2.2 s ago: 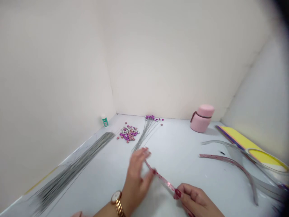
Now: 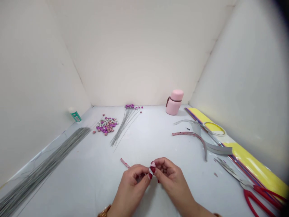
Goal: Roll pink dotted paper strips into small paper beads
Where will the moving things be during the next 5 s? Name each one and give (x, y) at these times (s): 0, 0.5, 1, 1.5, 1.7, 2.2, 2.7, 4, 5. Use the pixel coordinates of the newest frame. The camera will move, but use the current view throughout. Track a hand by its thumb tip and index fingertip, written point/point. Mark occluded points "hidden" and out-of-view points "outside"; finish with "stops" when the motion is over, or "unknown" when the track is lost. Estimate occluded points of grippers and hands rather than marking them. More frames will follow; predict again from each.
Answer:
single pink dotted paper strip: (152, 169) (145, 164) (145, 169) (143, 171) (143, 173) (143, 172) (148, 169) (155, 157) (157, 158)
left hand: (152, 174)/(155, 177) (146, 162)/(148, 169) (135, 152)/(138, 162) (136, 154)/(137, 162) (137, 155)/(138, 162) (141, 159)/(144, 169) (147, 169)/(151, 177) (149, 179)/(154, 191) (148, 176)/(154, 188)
right hand: (152, 166)/(153, 167) (146, 172)/(146, 168) (153, 174)/(149, 172) (152, 176)/(141, 172) (154, 181)/(144, 185) (144, 180)/(148, 186) (148, 170)/(149, 166) (154, 161)/(152, 171) (152, 164)/(152, 174)

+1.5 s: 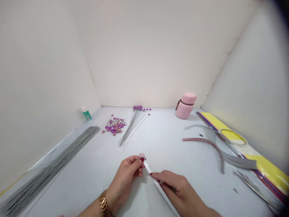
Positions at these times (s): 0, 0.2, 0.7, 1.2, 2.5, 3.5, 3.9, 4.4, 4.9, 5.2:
single pink dotted paper strip: (153, 176) (153, 179) (152, 177) (158, 174) (165, 163) (167, 164) (166, 167) (168, 166) (172, 167) (169, 167)
left hand: (145, 157)/(146, 165) (146, 158)/(147, 166) (150, 163)/(153, 174) (157, 174)/(160, 183) (159, 186)/(164, 199) (157, 182)/(165, 196) (156, 184)/(161, 189) (156, 183)/(160, 188) (159, 179)/(162, 187) (157, 178)/(161, 189)
right hand: (162, 183)/(151, 177) (165, 189)/(154, 191) (154, 186)/(157, 193) (157, 175)/(158, 172) (164, 167)/(162, 177) (162, 170)/(162, 180) (161, 172)/(162, 182) (160, 173)/(163, 185) (162, 176)/(163, 186) (160, 174)/(162, 185)

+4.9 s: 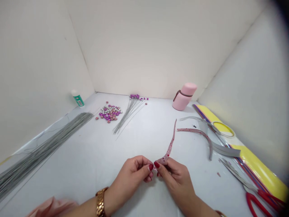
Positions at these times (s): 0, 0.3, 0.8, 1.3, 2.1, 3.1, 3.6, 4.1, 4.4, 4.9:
single pink dotted paper strip: (167, 154) (163, 155) (161, 158) (163, 152) (159, 154) (154, 153) (157, 153) (154, 150) (156, 156) (155, 157)
left hand: (153, 165)/(155, 172) (151, 164)/(155, 174) (152, 163)/(154, 172) (153, 166)/(154, 173) (153, 165)/(155, 173) (152, 163)/(153, 172) (154, 167)/(158, 177) (151, 164)/(153, 171) (154, 167)/(154, 176) (151, 168)/(152, 175)
right hand: (156, 163)/(157, 172) (155, 161)/(155, 170) (155, 163)/(156, 171) (156, 158)/(157, 170) (158, 156)/(157, 170) (154, 161)/(155, 169) (155, 158)/(156, 168) (160, 164)/(154, 160) (161, 165)/(152, 161) (156, 166)/(152, 170)

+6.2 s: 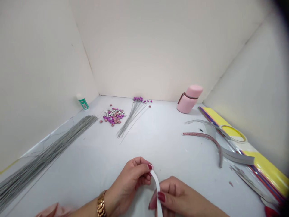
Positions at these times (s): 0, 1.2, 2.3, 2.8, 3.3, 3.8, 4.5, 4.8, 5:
single pink dotted paper strip: (156, 178) (161, 181) (163, 187) (165, 188) (164, 185) (162, 184) (160, 182) stops
left hand: (152, 168)/(152, 170) (157, 167)/(161, 172) (155, 168)/(155, 175) (154, 169)/(156, 175) (154, 176)/(162, 177) (158, 167)/(160, 174) (155, 173)/(162, 174) (157, 167)/(162, 172) (158, 169)/(160, 169)
right hand: (155, 190)/(155, 204) (158, 173)/(158, 182) (156, 171)/(157, 184) (156, 171)/(158, 182) (160, 169)/(158, 179) (156, 173)/(156, 182) (162, 166)/(158, 182) (161, 166)/(156, 179) (160, 167)/(155, 179)

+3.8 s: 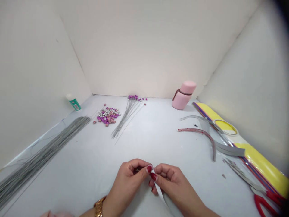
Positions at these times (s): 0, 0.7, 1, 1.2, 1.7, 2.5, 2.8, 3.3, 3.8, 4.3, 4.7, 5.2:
single pink dotted paper strip: (156, 184) (154, 182) (154, 182) (155, 182) (157, 182) (158, 184) (157, 185) (156, 185) (157, 182) (152, 171) (160, 181) (156, 181)
left hand: (153, 166)/(155, 174) (149, 173)/(157, 173) (152, 167)/(157, 171) (152, 169)/(155, 168) (150, 164)/(150, 170) (153, 167)/(155, 172) (149, 165)/(152, 171) (149, 165)/(151, 172) (149, 169)/(156, 168) (148, 166)/(152, 167) (149, 172)/(159, 170) (152, 164)/(155, 172)
right hand: (151, 173)/(151, 181) (157, 166)/(152, 182) (155, 166)/(151, 178) (154, 166)/(150, 178) (151, 171)/(150, 185) (152, 167)/(150, 182) (151, 171)/(150, 184) (151, 171)/(149, 184) (156, 164)/(149, 175) (151, 169)/(150, 184) (156, 165)/(151, 180) (152, 168)/(152, 183)

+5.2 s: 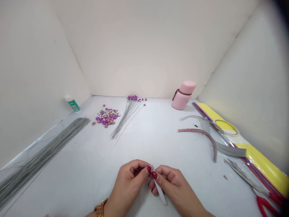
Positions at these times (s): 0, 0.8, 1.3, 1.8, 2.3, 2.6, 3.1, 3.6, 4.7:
left hand: (152, 166)/(155, 174) (148, 171)/(154, 173) (153, 170)/(156, 174) (149, 166)/(152, 169) (149, 171)/(157, 173) (151, 173)/(159, 171) (154, 167)/(154, 171) (151, 167)/(152, 170) (152, 171)/(155, 174)
right hand: (152, 170)/(152, 186) (154, 169)/(151, 185) (154, 169)/(149, 182) (152, 170)/(151, 179) (157, 169)/(153, 179) (158, 164)/(152, 173) (153, 170)/(152, 179) (152, 173)/(155, 190) (156, 167)/(153, 182)

